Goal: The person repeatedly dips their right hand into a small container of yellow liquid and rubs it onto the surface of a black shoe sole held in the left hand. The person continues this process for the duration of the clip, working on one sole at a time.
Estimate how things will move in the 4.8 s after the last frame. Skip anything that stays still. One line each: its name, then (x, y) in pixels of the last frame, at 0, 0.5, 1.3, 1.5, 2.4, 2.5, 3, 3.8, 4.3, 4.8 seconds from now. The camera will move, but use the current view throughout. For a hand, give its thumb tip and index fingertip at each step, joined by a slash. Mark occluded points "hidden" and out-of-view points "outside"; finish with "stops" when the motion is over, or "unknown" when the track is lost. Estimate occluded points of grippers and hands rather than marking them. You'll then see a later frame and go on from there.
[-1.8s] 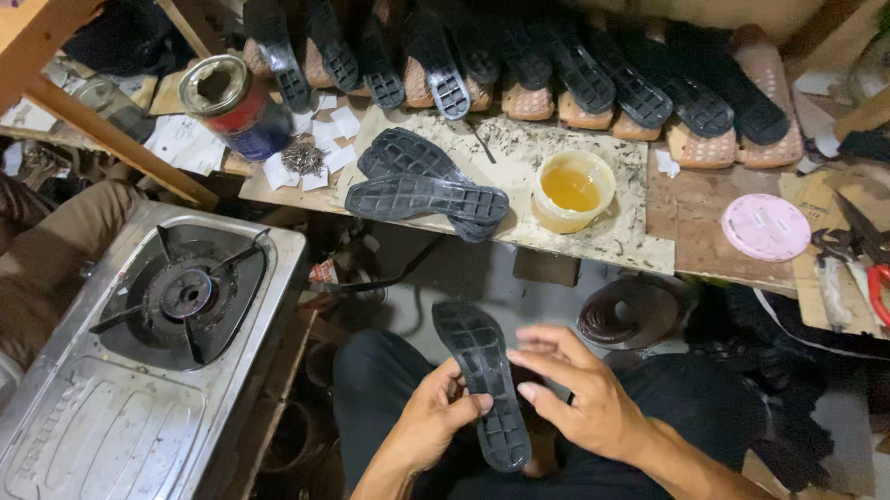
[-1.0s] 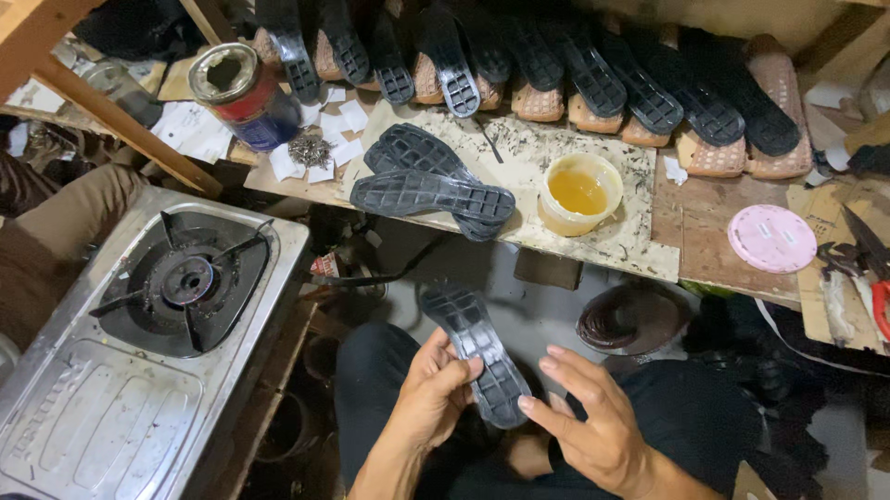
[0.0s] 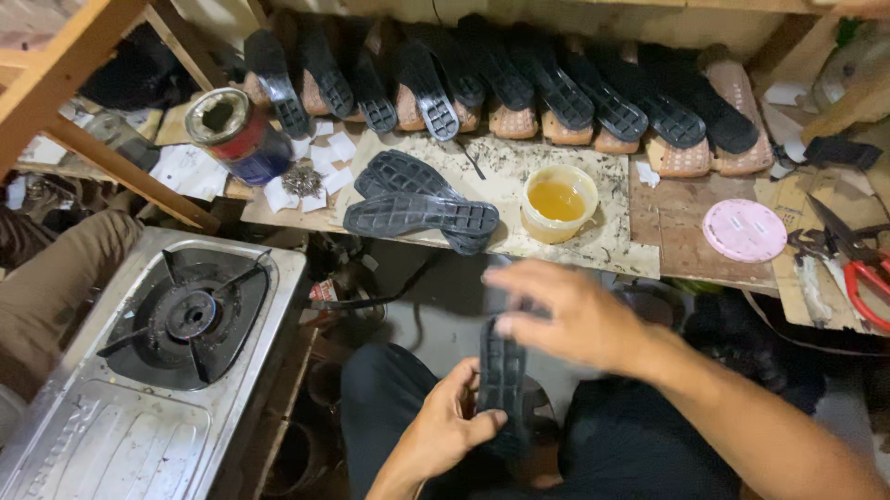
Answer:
black rubber shoe sole: (502, 372) (485, 390) (496, 397) (514, 405) (473, 400) (468, 398) (468, 410) (452, 357) (452, 353) (459, 437)
left hand: (501, 418)/(504, 374) (486, 410)/(489, 368) (490, 407)/(498, 353) (509, 425)/(516, 373) (470, 418)/(465, 360) (469, 418)/(468, 368) (470, 438)/(472, 380) (467, 393)/(455, 336) (472, 375)/(448, 334) (404, 409)/(456, 386)
right hand: (524, 319)/(508, 272) (540, 225)/(555, 184) (547, 363)/(516, 348) (556, 353)/(526, 333) (520, 356)/(506, 317) (534, 277)/(539, 248) (538, 306)/(528, 293) (538, 399)/(510, 399) (527, 404)/(503, 395) (523, 383)/(488, 334)

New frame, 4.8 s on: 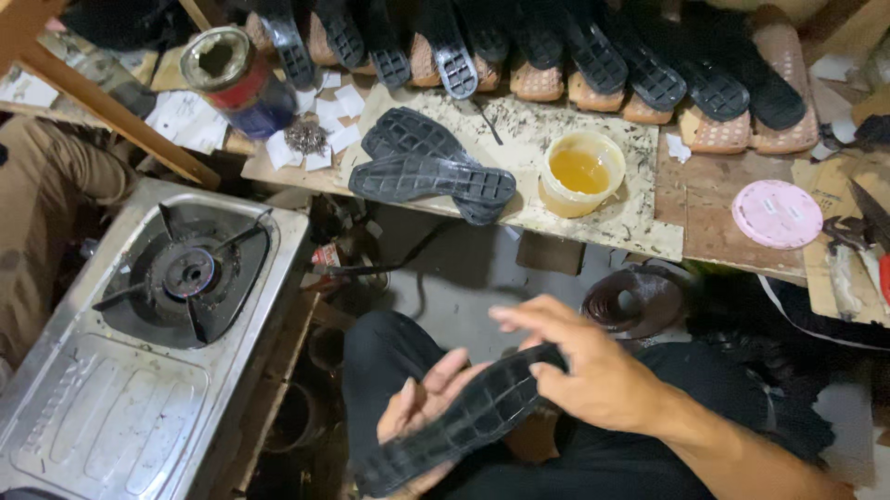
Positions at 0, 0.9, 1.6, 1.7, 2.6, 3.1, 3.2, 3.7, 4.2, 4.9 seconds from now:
black rubber shoe sole: (466, 417) (461, 398) (457, 370) (452, 369) (614, 279) hidden hidden hidden hidden hidden
black rubber shoe sole: (426, 144) (426, 144) (426, 144) (426, 144) (426, 144) (426, 144) (426, 144) (426, 144) (426, 144) (458, 299)
left hand: (408, 384)/(464, 362) (378, 378)/(478, 330) (391, 339)/(442, 300) (387, 335)/(436, 290) (426, 305)/(424, 283) (423, 274)/(423, 260) (423, 271)/(423, 259) (415, 261)/(419, 249) (392, 306)/(409, 317) (352, 305)/(387, 307)
right hand: (538, 365)/(504, 311) (549, 346)/(518, 315) (483, 431)/(471, 395) (479, 437)/(466, 405) (606, 256)/(619, 238) (636, 128)/(657, 103) (635, 125)/(655, 99) (596, 203)/(587, 173) (474, 265)/(466, 228) (439, 339)/(444, 270)

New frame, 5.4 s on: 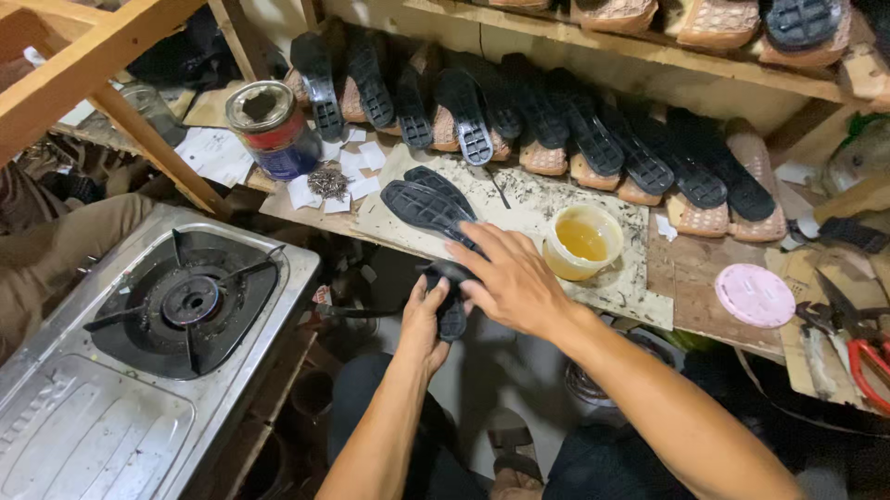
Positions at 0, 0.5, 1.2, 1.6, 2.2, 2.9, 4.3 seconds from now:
black rubber shoe sole: (448, 303) (375, 425) (361, 458) (365, 468) (439, 440) (487, 439) (467, 414)
black rubber shoe sole: (470, 267) (448, 165) (465, 185) (465, 218) stops
left hand: (444, 276)/(443, 261) (366, 436)/(386, 414) (373, 479)/(362, 433) (362, 471)/(356, 430) (450, 438)/(461, 420) (509, 419)/(519, 405) (488, 452)/(489, 398)
right hand: (469, 300)/(447, 257) (522, 140)/(538, 100) (502, 225)/(524, 197) (534, 284)/(536, 254) (580, 283)/(590, 238) (574, 412)/(546, 380) (562, 350)/(551, 335)

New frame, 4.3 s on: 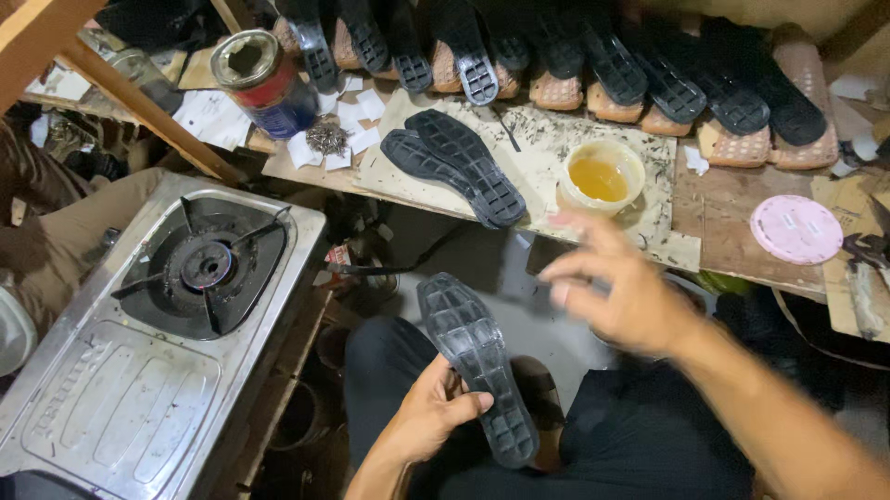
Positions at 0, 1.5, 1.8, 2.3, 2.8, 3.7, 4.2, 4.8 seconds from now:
black rubber shoe sole: (480, 364) (536, 407) (523, 350) (491, 388) (527, 396) (510, 381) (498, 385) (457, 333)
left hand: (488, 400)/(490, 347) (442, 392)/(479, 367) (528, 413)/(531, 358) (487, 398)/(493, 345) (516, 402)/(534, 345) (511, 409)/(520, 354) (495, 410)/(503, 358) (481, 368)/(470, 327)
right hand: (563, 294)/(552, 279) (576, 352)/(567, 273) (543, 293)/(533, 249) (589, 204)/(613, 210) (578, 340)/(549, 323) (552, 385)/(528, 357) (555, 381)/(518, 367) (542, 390)/(514, 387)

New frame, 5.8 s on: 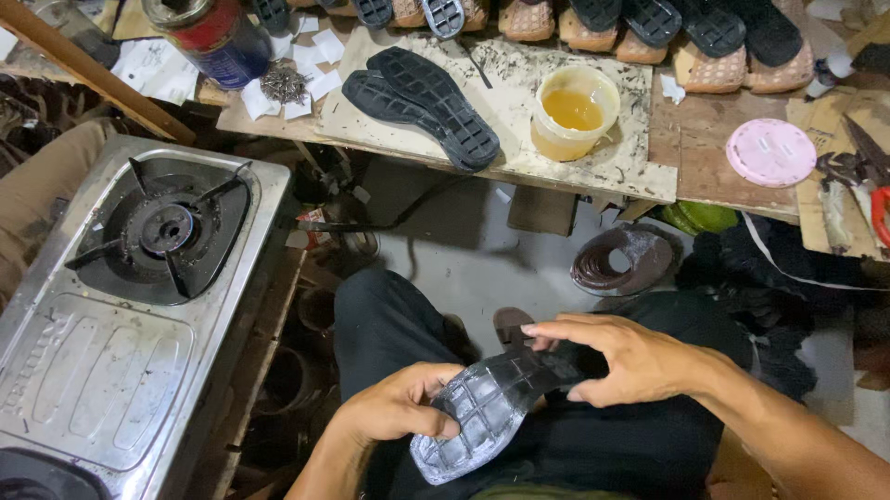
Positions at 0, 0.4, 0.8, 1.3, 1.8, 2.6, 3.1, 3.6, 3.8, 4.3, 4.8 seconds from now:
black rubber shoe sole: (501, 396) (530, 259) hidden hidden hidden hidden hidden hidden hidden hidden hidden
black rubber shoe sole: (434, 104) (434, 104) (434, 104) (434, 104) (434, 104) (407, 71) (383, 306) (429, 349) (458, 352) (479, 335) (461, 309)
left hand: (451, 435)/(492, 398) (389, 274)/(385, 256) (389, 238)/(391, 231) (393, 219)/(396, 216) (395, 223)/(401, 218) (361, 288)/(355, 274) (381, 289)/(405, 291) (410, 335)/(431, 320) (445, 337)/(465, 329) (469, 307)/(488, 300) (422, 275)/(442, 264)
right hand: (583, 396)/(531, 329) (577, 289)/(571, 251) (602, 126)/(621, 122) (614, 67)/(634, 65) (556, 159)/(567, 146) (429, 125)/(425, 87) (515, 164)/(533, 129) (562, 163)/(574, 161) (542, 279)/(517, 268) (534, 292)/(502, 278) (508, 344)/(493, 299)

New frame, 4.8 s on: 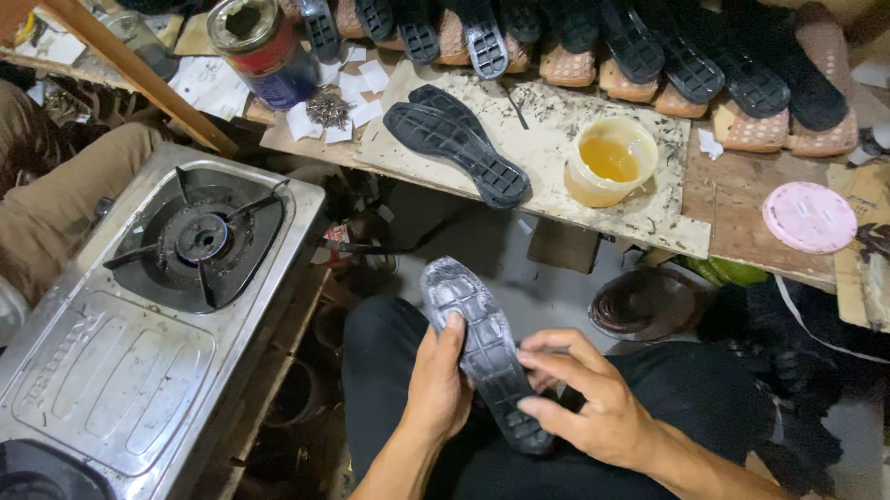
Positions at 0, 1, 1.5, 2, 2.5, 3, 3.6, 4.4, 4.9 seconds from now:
black rubber shoe sole: (485, 353) (464, 344) (452, 323) (509, 390) (507, 382) (500, 378) (514, 392) (496, 395) (485, 372)
left hand: (454, 321)/(473, 310) (461, 363)/(468, 317) (456, 337)/(450, 299) (438, 382)/(480, 376) (505, 414)/(507, 356) (490, 393)/(503, 334) (505, 416)/(520, 366) (489, 414)/(504, 361) (482, 403)/(493, 352)
right hand: (535, 401)/(524, 354) (534, 380)/(507, 383) (535, 390)/(509, 384) (582, 328)/(570, 258) (584, 214)/(601, 160) (572, 333)/(547, 294) (569, 357)/(530, 334) (549, 387)/(506, 366) (549, 395)/(516, 393)

